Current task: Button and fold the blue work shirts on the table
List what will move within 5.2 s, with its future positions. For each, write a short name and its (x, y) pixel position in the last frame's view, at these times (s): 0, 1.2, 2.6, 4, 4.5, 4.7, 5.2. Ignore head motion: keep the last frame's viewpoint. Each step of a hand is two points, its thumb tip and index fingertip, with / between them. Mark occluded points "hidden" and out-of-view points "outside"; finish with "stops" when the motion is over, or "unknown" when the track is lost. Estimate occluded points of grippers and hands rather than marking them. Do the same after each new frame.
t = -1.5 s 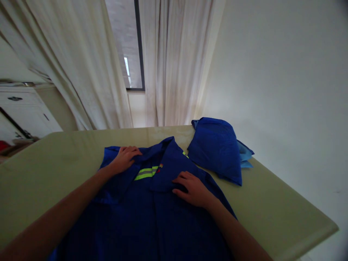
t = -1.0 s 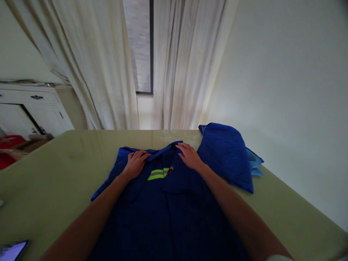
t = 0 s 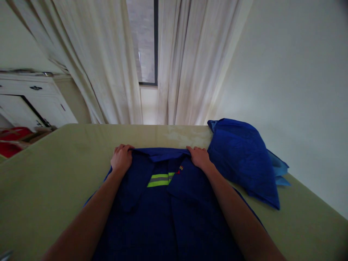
royal blue work shirt: (166, 207) (165, 209) (166, 231) outside outside outside outside
left hand: (130, 150)/(134, 149) (148, 156)/(149, 156) (140, 162)/(141, 158) unknown
right hand: (192, 155)/(187, 148) (168, 158)/(174, 164) (183, 159)/(184, 154) outside outside outside (218, 250)/(213, 213)

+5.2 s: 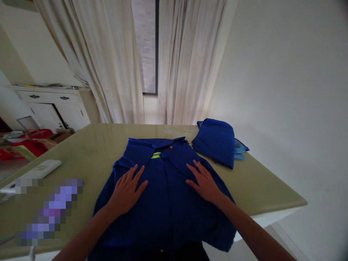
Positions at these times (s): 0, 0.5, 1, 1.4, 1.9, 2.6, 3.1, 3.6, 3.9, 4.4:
royal blue work shirt: (163, 192) (162, 176) (160, 177) (159, 178) (160, 177) (160, 181) (160, 184) (160, 184) (162, 181) (157, 207)
left hand: (142, 185)/(142, 171) (149, 151)/(150, 148) (129, 233)/(144, 212) (168, 210)/(174, 201) (170, 201)/(175, 198) (171, 222)/(174, 218) (166, 231)/(174, 217) (141, 222)/(143, 210) (113, 236)/(114, 210) outside/(75, 256)
right hand: (189, 180)/(189, 167) (174, 150)/(175, 145) (183, 213)/(175, 195) (182, 200)/(174, 194) (178, 200)/(177, 201) (172, 212)/(170, 203) (187, 208)/(176, 214) (184, 215)/(180, 206) (214, 214)/(213, 193) (244, 238)/(239, 236)

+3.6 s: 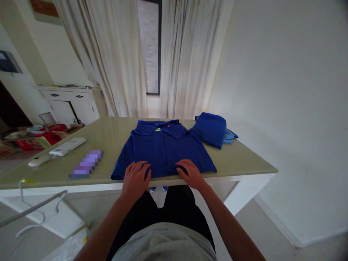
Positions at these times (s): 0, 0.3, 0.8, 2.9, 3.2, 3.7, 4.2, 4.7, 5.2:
royal blue work shirt: (162, 149) (163, 150) (160, 160) (164, 152) stops
left hand: (148, 171)/(149, 165) (128, 182)/(128, 168) (97, 195)/(108, 183) (129, 144)/(124, 147) (138, 132)/(137, 138) (138, 127)/(137, 128) (162, 140)/(163, 137) (144, 139)/(143, 135) (147, 140)/(145, 136)
right hand: (179, 169)/(177, 165) (202, 174)/(203, 161) (219, 179)/(217, 181) (205, 150)/(205, 146) (199, 146)/(201, 144) (203, 142)/(202, 141) (172, 137)/(172, 132) unknown

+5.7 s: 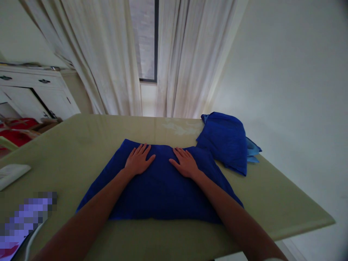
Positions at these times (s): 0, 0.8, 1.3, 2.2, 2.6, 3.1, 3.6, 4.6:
royal blue work shirt: (162, 181) (168, 185) (162, 186) (170, 184) (236, 140) (229, 144) (231, 145) (243, 149)
left hand: (154, 156)/(149, 146) (136, 157)/(137, 148) (130, 151)/(122, 142) (120, 138)/(121, 138) (182, 149)/(182, 152) (188, 154)/(186, 159) (188, 156)/(185, 163) (189, 157)/(185, 164)
right hand: (171, 159)/(174, 149) (147, 211)/(146, 182) (208, 185)/(213, 170) (219, 164)/(219, 163) (231, 98)/(228, 97) (186, 155)/(184, 148) (192, 151)/(196, 142) (218, 144)/(228, 145)

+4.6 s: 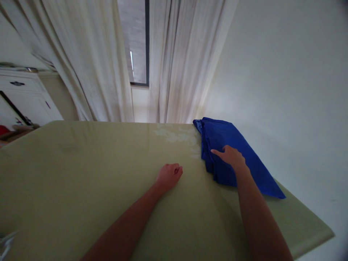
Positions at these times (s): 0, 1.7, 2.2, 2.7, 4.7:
royal blue work shirt: (237, 156) hidden (64, 155) (44, 158) (39, 197)
royal blue work shirt: (209, 161) (230, 149) (229, 149) (223, 148) hidden
light blue work shirt: (251, 157) (251, 157) (251, 157) (251, 157) (224, 144)
right hand: (212, 151)/(221, 152) (205, 153)/(208, 156) (215, 149)/(214, 155) (234, 139)/(228, 148) (221, 152)/(222, 156)

